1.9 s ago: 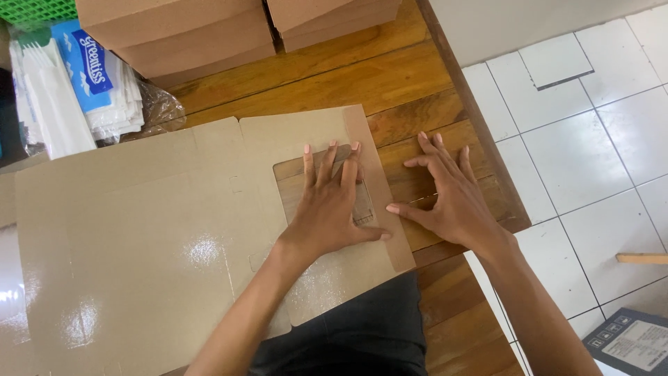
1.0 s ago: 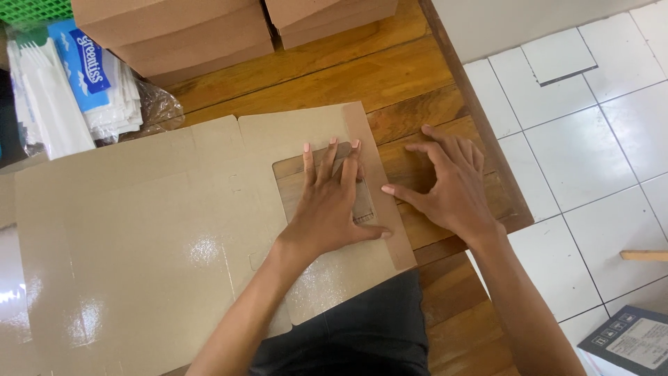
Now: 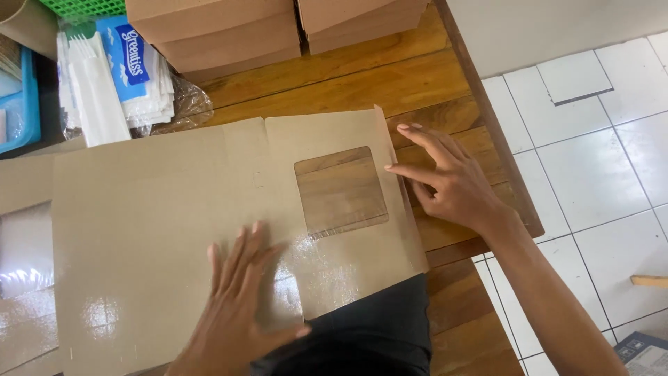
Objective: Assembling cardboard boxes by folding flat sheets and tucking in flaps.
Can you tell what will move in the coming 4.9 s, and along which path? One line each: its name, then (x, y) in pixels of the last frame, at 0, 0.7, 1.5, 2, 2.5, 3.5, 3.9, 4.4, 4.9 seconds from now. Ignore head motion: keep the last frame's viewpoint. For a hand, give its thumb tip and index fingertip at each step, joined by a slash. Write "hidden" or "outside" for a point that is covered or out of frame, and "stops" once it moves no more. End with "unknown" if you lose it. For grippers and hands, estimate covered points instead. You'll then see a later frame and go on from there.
flat cardboard box blank with clear window: (232, 235) (243, 243) (172, 218) (224, 227) (218, 227) (208, 223) stops
left hand: (314, 331)/(285, 242) (87, 343)/(136, 324) unknown
right hand: (417, 179)/(387, 168) (433, 182)/(436, 166) (436, 177)/(438, 173) (399, 180)/(405, 186) (399, 165)/(403, 178) (402, 200)/(406, 186) (390, 224)/(391, 189) (396, 232)/(387, 215) (405, 194)/(402, 181)

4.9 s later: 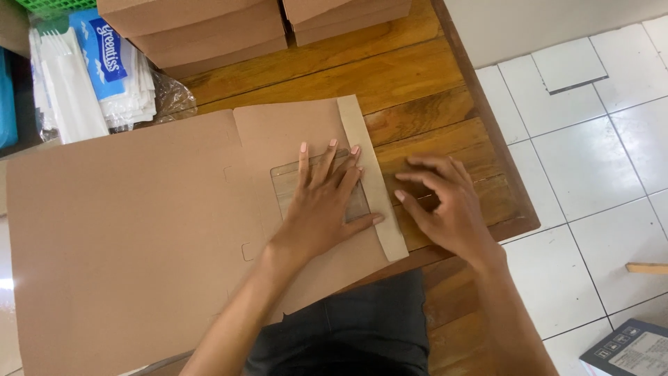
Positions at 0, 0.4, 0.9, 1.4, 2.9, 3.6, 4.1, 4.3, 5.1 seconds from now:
left hand: (383, 220)/(361, 172) (380, 224)/(361, 173) (377, 229)/(361, 173) (376, 231)/(361, 172) (378, 230)/(360, 169) (373, 229)/(360, 177) (381, 229)/(360, 173) (382, 227)/(358, 147) (381, 227)/(358, 145)
right hand: (399, 193)/(396, 179) (363, 112)/(379, 105) (367, 138)/(390, 105) (378, 173)/(392, 123) (353, 111)/(382, 70) (378, 195)/(399, 130) (392, 231)/(404, 164) (378, 203)/(387, 143) (359, 143)/(378, 94)

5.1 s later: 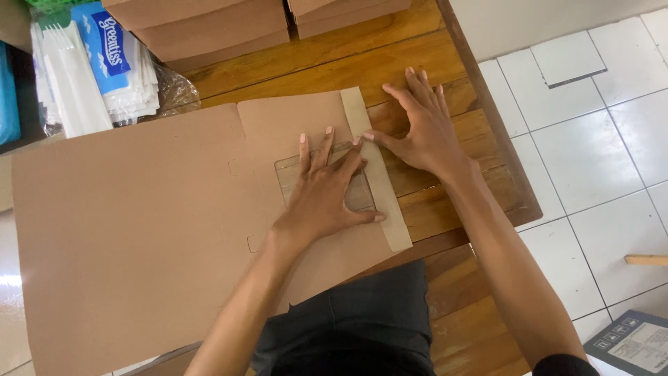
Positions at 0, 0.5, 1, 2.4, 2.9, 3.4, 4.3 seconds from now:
flat cardboard box blank with clear window: (202, 225) (202, 226) (202, 225) (207, 225) (154, 184) (182, 201) (194, 223)
left hand: (387, 218)/(363, 137) (375, 222)/(364, 150) (380, 221)/(366, 164) outside/(86, 350) unknown
right hand: (364, 135)/(382, 86) (382, 196)/(395, 139) (392, 238)/(399, 172) (461, 172)/(462, 175) (437, 145)/(434, 139) (397, 143)/(390, 137) (408, 160)/(397, 145)

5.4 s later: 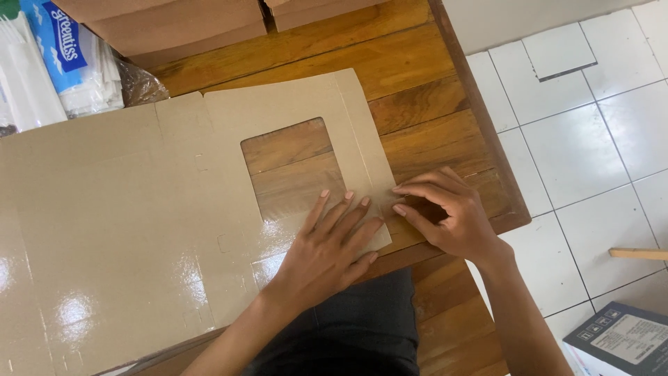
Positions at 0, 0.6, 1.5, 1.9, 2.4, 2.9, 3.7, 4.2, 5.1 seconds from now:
flat cardboard box blank with clear window: (162, 225) (163, 222) (165, 219) (166, 219) (165, 222) (165, 231) (190, 226) (184, 229) (183, 218)
left hand: (379, 255)/(383, 219) (384, 252)/(388, 209) (388, 254)/(384, 184) (387, 254)/(382, 185) (387, 255)/(383, 187) (388, 215)/(389, 188) (355, 132)/(351, 71) (357, 131)/(355, 77) (358, 142)/(364, 112)
right hand: (396, 206)/(392, 192) (397, 203)/(394, 166) (388, 210)/(392, 155) (408, 202)/(398, 155) (381, 212)/(395, 151) (394, 206)/(392, 160) (398, 205)/(396, 159) (396, 205)/(392, 162) (335, 91)/(358, 35)

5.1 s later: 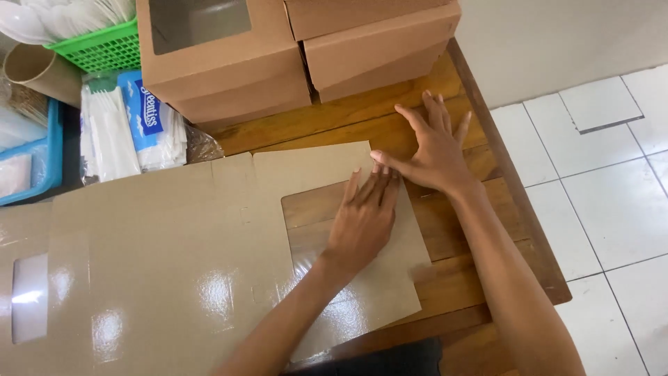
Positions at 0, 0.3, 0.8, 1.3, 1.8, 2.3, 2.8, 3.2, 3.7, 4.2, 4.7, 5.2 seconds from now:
flat cardboard box blank with clear window: (224, 266) (225, 259) (224, 257) (222, 255) (222, 256) (223, 257) (224, 257) (226, 265) (228, 269) (233, 279) stops
left hand: (389, 201)/(397, 174) (396, 202)/(400, 182) (394, 203)/(399, 185) (393, 203)/(400, 182) (394, 201)/(400, 184) (393, 202)/(399, 186) (394, 201)/(400, 184) (393, 199)/(398, 185) (393, 177)/(395, 162) (368, 143)/(371, 149) (381, 201)/(371, 177) (385, 247)/(387, 225)
right hand: (370, 156)/(394, 106) (381, 158)/(397, 107) (389, 161)/(402, 104) (374, 156)/(401, 102) (395, 153)/(403, 105) (384, 158)/(401, 104) (379, 156)/(402, 103) (394, 155)/(404, 109) (431, 229)/(430, 219) (422, 297)/(459, 252) (423, 293)/(430, 256) (402, 225)/(418, 218)

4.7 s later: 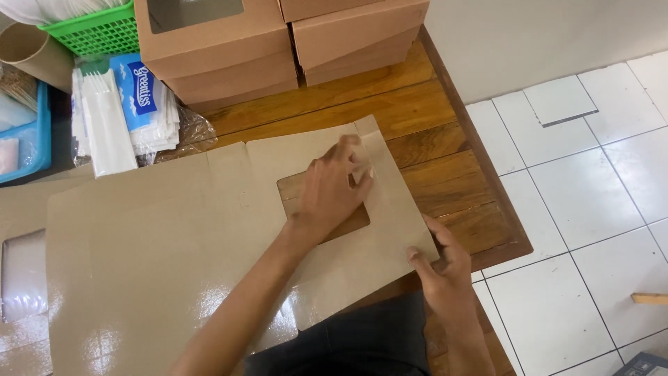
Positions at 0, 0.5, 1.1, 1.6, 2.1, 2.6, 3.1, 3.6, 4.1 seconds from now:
flat cardboard box blank with clear window: (230, 251) (228, 251) (222, 251) (224, 251) (229, 246) (220, 248) (218, 243) stops
left hand: (368, 173)/(358, 151) (372, 217)/(374, 198) (373, 214)/(378, 180) (374, 218)/(371, 191) (390, 221)/(372, 191) (380, 209)/(374, 179) (375, 220)/(374, 175) (381, 233)/(374, 174) (381, 235)/(375, 175)
right hand: (408, 250)/(413, 219) (387, 194)/(401, 189) (378, 252)/(389, 213) (412, 259)/(402, 245) (411, 260)/(398, 244) (393, 252)/(382, 229) (382, 239)/(371, 190) (382, 240)/(374, 177) (371, 250)/(374, 174)

